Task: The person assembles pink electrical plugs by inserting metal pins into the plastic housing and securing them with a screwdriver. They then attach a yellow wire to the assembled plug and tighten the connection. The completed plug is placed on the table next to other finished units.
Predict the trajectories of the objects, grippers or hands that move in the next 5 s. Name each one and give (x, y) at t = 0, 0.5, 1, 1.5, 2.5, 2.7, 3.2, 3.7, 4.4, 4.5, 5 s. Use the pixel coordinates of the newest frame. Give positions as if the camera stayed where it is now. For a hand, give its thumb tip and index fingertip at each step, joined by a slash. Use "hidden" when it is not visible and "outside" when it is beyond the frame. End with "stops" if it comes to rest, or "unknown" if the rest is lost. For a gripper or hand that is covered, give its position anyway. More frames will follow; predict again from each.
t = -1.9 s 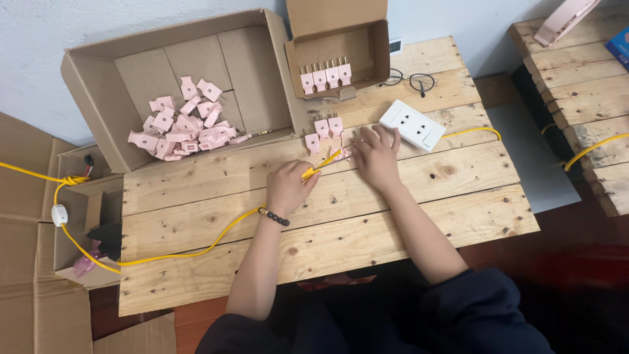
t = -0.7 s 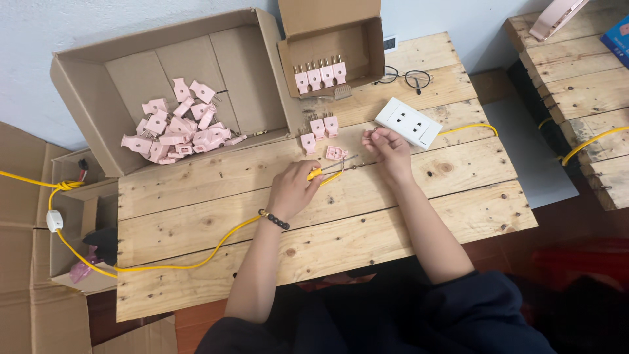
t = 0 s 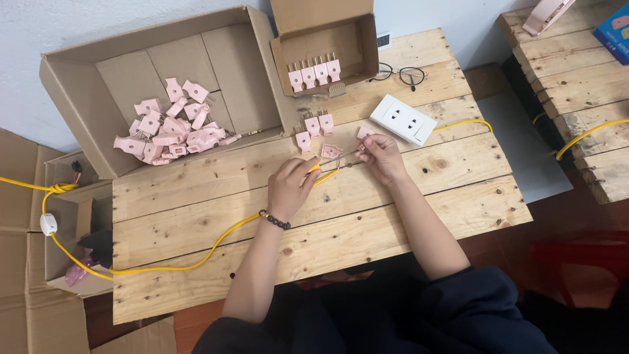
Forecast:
yellow-handled screwdriver: (324, 163) (323, 163) (321, 163) (318, 166) (274, 158) stops
yellow cable with inline switch: (210, 253) (210, 253) (210, 253) (210, 253) (210, 253) (210, 253) (210, 258) (208, 265) (209, 259) stops
metal plug pin: (360, 148) (357, 150) (356, 153) (354, 155) (358, 147) (358, 145) (360, 137) (374, 133) (348, 159) stops
left hand: (318, 170)/(317, 161) (317, 170)/(318, 160) (313, 169)/(318, 159) (305, 163)/(310, 164) (276, 163)/(272, 162) (276, 167)/(273, 165) (334, 190)/(336, 175) (330, 180)/(339, 168) (335, 181)/(346, 175) stops
right hand: (366, 139)/(363, 141) (359, 142)/(357, 143) (355, 145)/(354, 144) (353, 147)/(353, 146) (356, 140)/(355, 141) (357, 140)/(356, 140) (358, 139)/(356, 141) (379, 126)/(374, 126) (353, 155)/(349, 152) stops

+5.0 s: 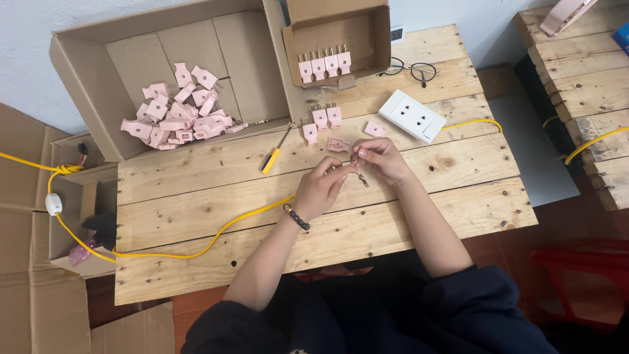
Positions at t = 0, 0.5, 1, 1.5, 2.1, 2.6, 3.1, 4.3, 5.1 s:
yellow-handled screwdriver: (277, 149) (277, 149) (277, 149) (277, 149) (277, 149) (287, 137) (287, 155) (315, 160) (318, 158)
metal plug pin: (354, 155) (351, 156) (349, 157) (349, 156) (348, 153) (353, 142) (357, 141) (354, 146) (353, 149)
left hand: (342, 176)/(354, 171) (345, 180)/(357, 175) (346, 174)/(347, 161) (340, 167)/(344, 158) (339, 164)/(342, 158) (290, 161)/(287, 145) (287, 147)/(281, 143) (308, 158)/(306, 158) (315, 161)/(311, 154)
right hand: (357, 152)/(353, 149) (354, 153)/(350, 149) (354, 151)/(350, 148) (353, 153)/(350, 149) (351, 149)/(349, 144) (356, 142)/(354, 137) (361, 139)/(359, 135) (353, 147)/(352, 142) (351, 148)/(352, 143)

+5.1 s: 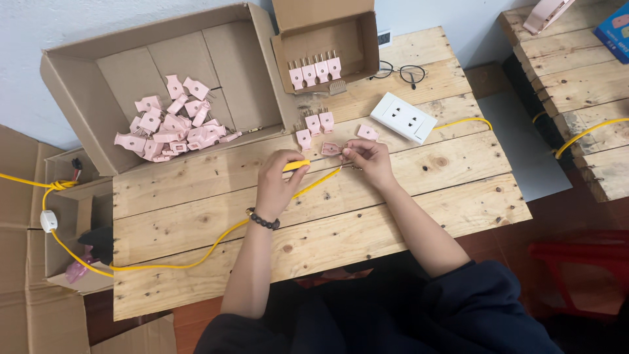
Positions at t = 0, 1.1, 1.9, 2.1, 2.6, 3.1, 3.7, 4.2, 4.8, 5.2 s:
yellow-handled screwdriver: (309, 161) (305, 163) (268, 152) stops
metal plug pin: (345, 150) (345, 149) (346, 146) (347, 145) (352, 141) (324, 137) (330, 134) stops
left hand: (307, 164)/(302, 158) (301, 163)/(305, 159) (266, 157)/(262, 154) (266, 163)/(262, 156) (329, 178)/(330, 169) (315, 163)/(317, 159) (321, 167)/(322, 163) stops
right hand: (343, 150)/(343, 145) (344, 150)/(344, 147) (346, 144)/(346, 140) (349, 144)/(347, 140) (352, 141)/(349, 139) (367, 131)/(367, 124) (354, 141)/(357, 131) (368, 129)/(358, 128) (364, 131)/(357, 122) (369, 128)/(360, 127)

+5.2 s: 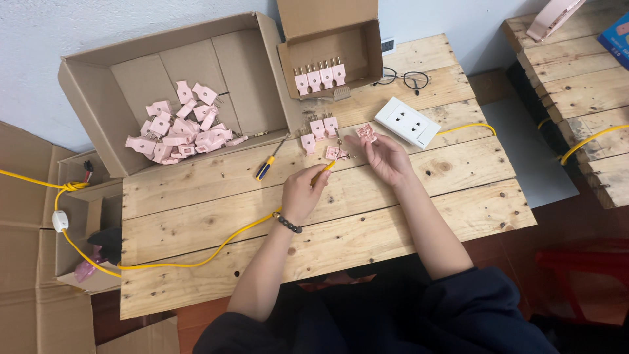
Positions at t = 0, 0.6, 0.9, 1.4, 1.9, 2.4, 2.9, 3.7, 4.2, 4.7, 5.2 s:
yellow cable with inline switch: (217, 252) (219, 250) (220, 251) (220, 253) (221, 253) (223, 251) (223, 256) (221, 252) (222, 249) (224, 266) (224, 270)
pink plug housing base half: (366, 134) (347, 147) (346, 146) (347, 146) (349, 147) (349, 150) (343, 157) (345, 153) (345, 156) (343, 158) (340, 165)
left hand: (328, 171)/(329, 167) (326, 170)/(330, 154) (328, 172)/(335, 155) (329, 175)/(338, 157) (333, 178)/(342, 161) (341, 178)/(344, 164) (339, 172)/(337, 166) (340, 165)/(346, 183) (343, 168)/(351, 178) (346, 170)/(342, 175) (319, 168)/(327, 159)
right hand: (374, 133)/(365, 132) (351, 160)/(342, 133) (343, 158)/(341, 130) (344, 155)/(345, 131) (343, 154)/(345, 134) (345, 150)/(337, 143) (345, 146)/(330, 147) (348, 149)/(334, 143) (347, 148)/(334, 145) (342, 152)/(331, 152) (339, 155)/(331, 165)

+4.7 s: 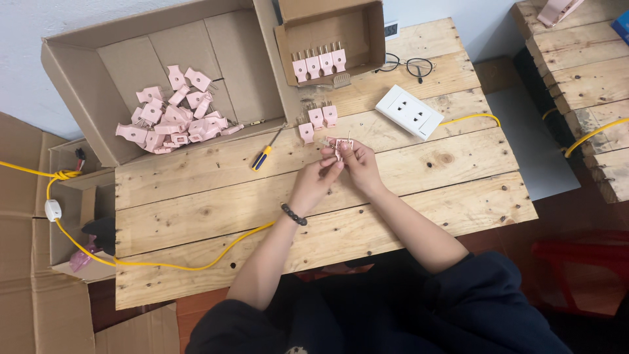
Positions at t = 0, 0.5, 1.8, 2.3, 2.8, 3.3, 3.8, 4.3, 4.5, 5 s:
yellow cable with inline switch: (219, 257) (220, 260) (218, 268) (218, 270) (217, 267) (217, 250) (214, 247) stops
pink plug housing base half: (342, 148) (338, 155) (333, 177) (332, 173) (332, 158) (345, 143) (341, 143) stops
left hand: (344, 160)/(340, 165) (317, 158)/(325, 149) (319, 169)/(326, 168) (323, 165)/(326, 160) (325, 153)/(324, 148) (336, 163)/(339, 159) (332, 157)/(331, 157) (335, 157)/(330, 155) (330, 155)/(328, 156) (329, 155)/(331, 154)
right hand: (340, 142)/(329, 141) (337, 144)/(329, 155) (328, 167)/(319, 178) (325, 174)/(319, 180) (323, 158)/(315, 156) (342, 137)/(332, 134) (340, 139)/(332, 133) (338, 141)/(334, 132) (336, 145)/(333, 134) (338, 148)/(337, 136)

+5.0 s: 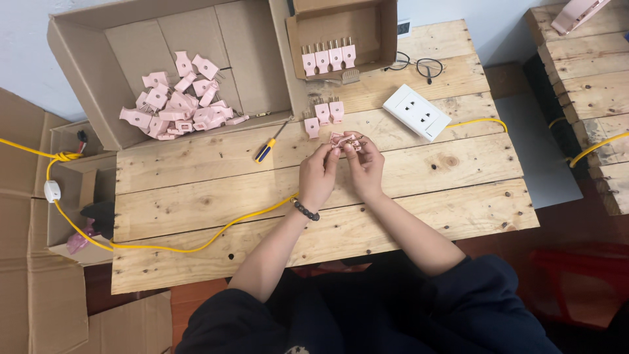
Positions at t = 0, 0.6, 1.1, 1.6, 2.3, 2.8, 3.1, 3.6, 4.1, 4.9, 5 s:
yellow cable with inline switch: (214, 237) (213, 232) (216, 225) (218, 223) (217, 232) (216, 233) stops
left hand: (337, 149)/(339, 150) (335, 152)/(344, 159) (323, 142)/(327, 140) (338, 138)/(340, 124) (342, 139)/(347, 130) (346, 155)/(351, 144) (344, 154)/(350, 138) (341, 154)/(347, 142) (336, 158)/(343, 143) (342, 161)/(345, 146) (345, 161)/(348, 146)
right hand: (346, 143)/(346, 131) (347, 137)/(334, 138) (356, 142)/(348, 143) (357, 139)/(349, 141) (343, 140)/(338, 143) (338, 149)/(333, 148) (337, 150)/(330, 148) (335, 146)/(329, 143) (337, 152)/(329, 142) (334, 151)/(332, 144) (337, 148)/(335, 144)

